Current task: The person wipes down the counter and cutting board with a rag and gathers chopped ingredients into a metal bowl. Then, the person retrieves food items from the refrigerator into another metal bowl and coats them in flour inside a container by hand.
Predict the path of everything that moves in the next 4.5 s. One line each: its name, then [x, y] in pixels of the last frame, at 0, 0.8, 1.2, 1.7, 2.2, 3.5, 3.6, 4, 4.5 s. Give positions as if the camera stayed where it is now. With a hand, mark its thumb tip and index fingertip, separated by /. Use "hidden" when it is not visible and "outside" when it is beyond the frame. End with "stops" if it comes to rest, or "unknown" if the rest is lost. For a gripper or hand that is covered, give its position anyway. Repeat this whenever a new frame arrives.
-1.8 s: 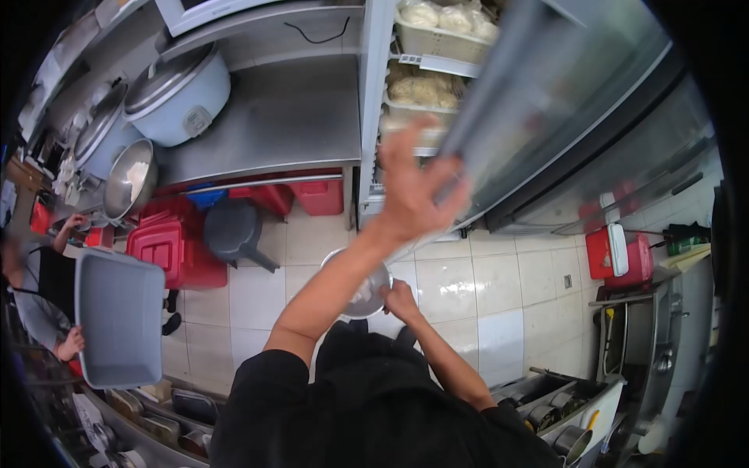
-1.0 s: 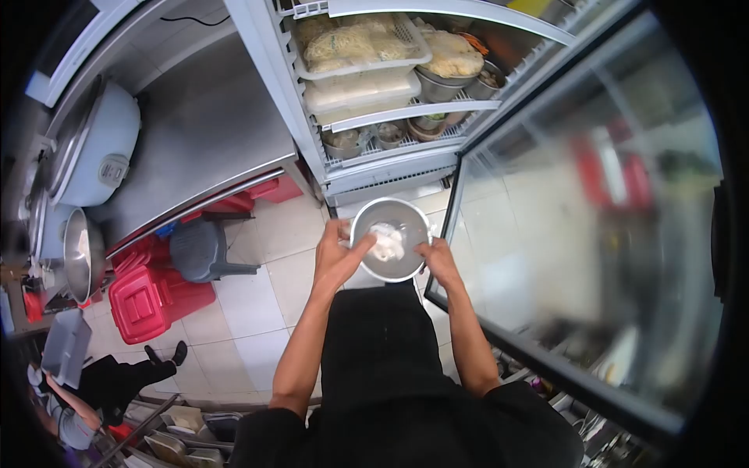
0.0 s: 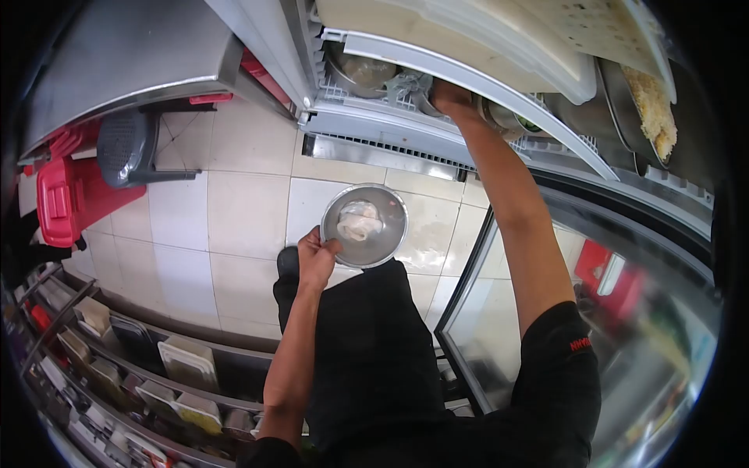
glass refrigerator door: [591, 322] [591, 322] [591, 322] [591, 322] [591, 322] [574, 312] [541, 333] hidden hidden
metal mixing bowl: [364, 226] [372, 214] [371, 215] [371, 213] [394, 218] [244, 400] [207, 416] [103, 417] [67, 413]
white raw seafood pieces: [359, 221] [366, 210] [365, 213] [364, 211] [378, 207] [267, 338] [232, 355] [121, 363] [82, 385]
small grayish raw shrimp: hidden hidden hidden hidden [484, 130] [229, 394] [192, 411] [100, 417] [66, 414]
left hand: [337, 244]/[340, 235] [346, 233]/[350, 221] [345, 236]/[349, 222] [346, 232]/[349, 221] [364, 232]/[369, 222] [244, 416]/[239, 410] [211, 426]/[206, 421] [118, 431]/[116, 424] [78, 426]/[78, 422]
right hand: [433, 73]/[438, 60] [443, 90]/[443, 78] [434, 88]/[437, 73] [436, 83]/[441, 72] [484, 144]/[490, 134] [517, 270]/[517, 253] [467, 277]/[469, 257] [285, 299]/[295, 283] [28, 348]/[26, 341]

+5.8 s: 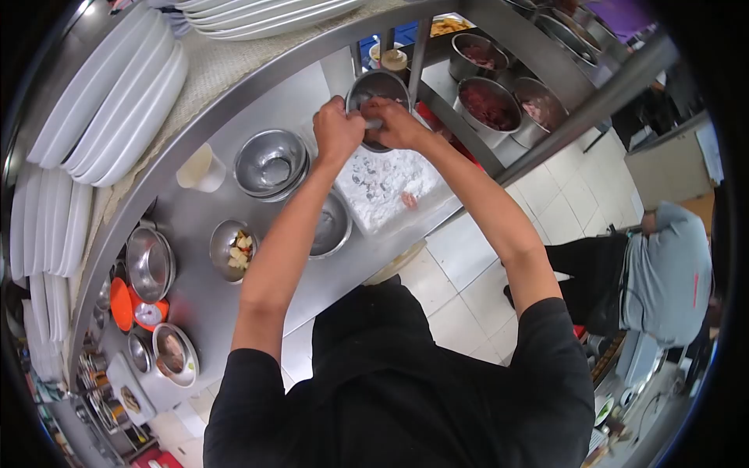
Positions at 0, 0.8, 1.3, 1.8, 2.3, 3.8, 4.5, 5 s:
metal mixing bowl: [378, 105] [355, 131] [319, 160] [302, 187] [295, 198] [299, 195] [297, 204] [298, 206]
left hand: [352, 114]/[346, 119] [337, 147]/[332, 151] [297, 190]/[298, 191] [285, 220]/[287, 223] [280, 233]/[283, 232] [285, 228]/[281, 216] [284, 236]/[282, 224] [285, 238]/[283, 226]
right hand: [363, 136]/[362, 120] [424, 181]/[422, 152] [400, 164]/[397, 149] [409, 172]/[404, 155] [415, 161]/[415, 152] [411, 174]/[404, 154] [412, 199]/[404, 177] [415, 198]/[402, 179]

